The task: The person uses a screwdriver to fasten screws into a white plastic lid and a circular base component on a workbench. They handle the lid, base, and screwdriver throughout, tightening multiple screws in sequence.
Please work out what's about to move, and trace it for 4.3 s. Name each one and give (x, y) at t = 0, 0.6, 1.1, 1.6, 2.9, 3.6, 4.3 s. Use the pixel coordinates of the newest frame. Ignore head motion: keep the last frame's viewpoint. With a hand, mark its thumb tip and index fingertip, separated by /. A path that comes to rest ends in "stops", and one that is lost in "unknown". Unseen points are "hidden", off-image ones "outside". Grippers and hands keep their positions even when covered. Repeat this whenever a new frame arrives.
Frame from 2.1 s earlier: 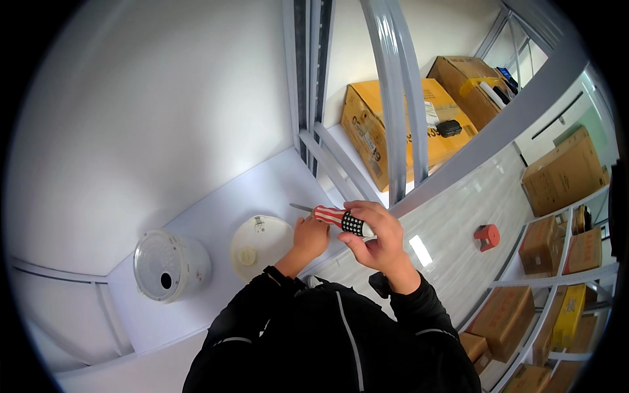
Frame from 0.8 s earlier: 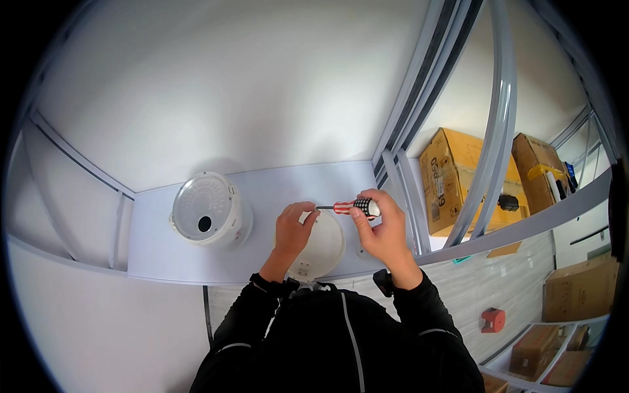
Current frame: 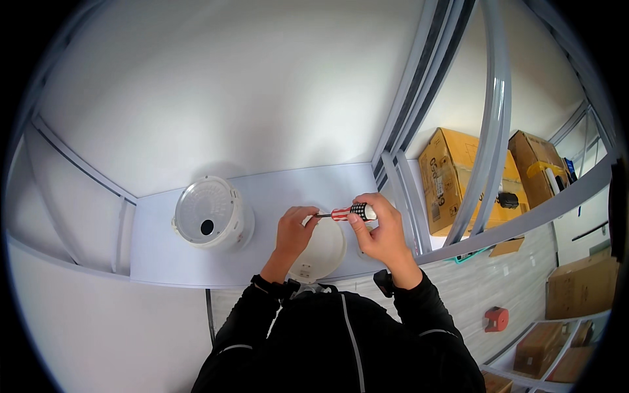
stars-and-stripes screwdriver: (347, 213) (346, 214) (341, 217) (342, 214) (358, 217) (367, 219) (372, 212)
left hand: (318, 216)/(315, 211) (316, 218)/(314, 213) (315, 224)/(315, 218) (306, 223)/(307, 216) (341, 236)/(340, 230) (341, 234)/(340, 233) (340, 229)/(338, 228)
right hand: (350, 214)/(358, 201) (349, 216)/(356, 203) (344, 220)/(348, 203) (345, 213)/(354, 199) (361, 216)/(371, 203) (367, 220)/(377, 206) (374, 213)/(384, 200)

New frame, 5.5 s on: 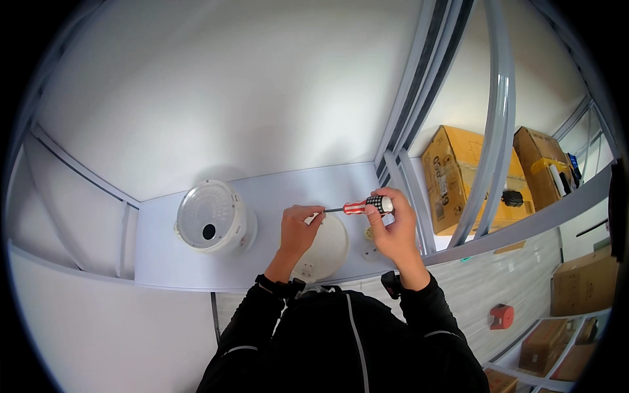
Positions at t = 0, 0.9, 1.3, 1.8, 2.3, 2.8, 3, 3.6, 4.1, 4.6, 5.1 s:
stars-and-stripes screwdriver: (361, 207) (349, 212) (343, 214) (336, 217) (335, 217) (334, 219) (338, 220) (342, 220) (340, 217) (348, 211) (378, 223)
left hand: (321, 215)/(321, 210) (319, 223)/(319, 205) (323, 244)/(312, 220) (328, 251)/(323, 226) unknown
right hand: (367, 207)/(376, 194) (359, 220)/(359, 201) (347, 221)/(347, 202) (340, 223)/(340, 207) (334, 222)/(342, 207) (329, 219)/(344, 202) (340, 221)/(353, 208) (340, 221)/(351, 207) (336, 218)/(349, 207) (346, 212)/(356, 201) (380, 232)/(394, 220)

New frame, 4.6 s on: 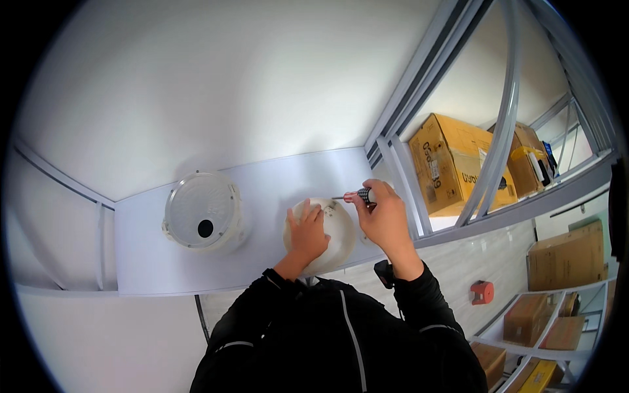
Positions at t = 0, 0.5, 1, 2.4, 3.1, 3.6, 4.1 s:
stars-and-stripes screwdriver: (357, 196) (395, 207) (440, 239) (378, 251) (302, 273) (342, 265) (395, 265)
left hand: (326, 236)/(320, 212) (345, 231)/(344, 215) (365, 233)/(363, 228) (299, 222)/(304, 217) (246, 242)/(255, 239) (270, 242)/(279, 240) (315, 242)/(323, 237)
right hand: (355, 198)/(365, 186) (397, 215)/(411, 204) (440, 254)/(458, 243) (381, 262)/(396, 249) (317, 286)/(323, 275) (355, 279)/(360, 258) (406, 274)/(416, 252)

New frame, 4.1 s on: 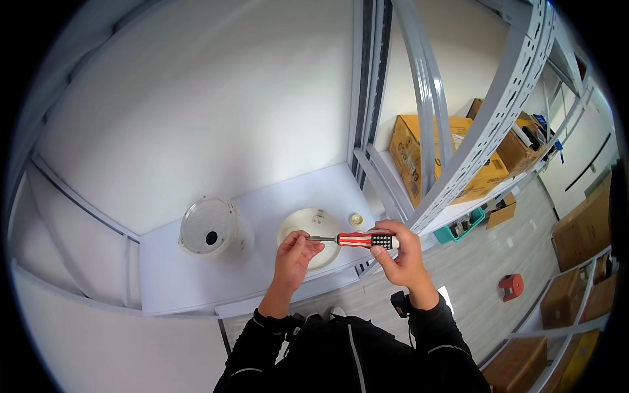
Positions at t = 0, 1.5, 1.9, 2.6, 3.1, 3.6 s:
stars-and-stripes screwdriver: (359, 240) (340, 233) (339, 237) (339, 238) (337, 234) (339, 231)
left hand: (299, 239)/(305, 234) (336, 267)/(325, 243) stops
right hand: (371, 247)/(376, 225) (343, 238)/(345, 226) (343, 241)/(344, 230) (343, 242)/(342, 229) (334, 239)/(345, 222) (333, 234)/(345, 216)

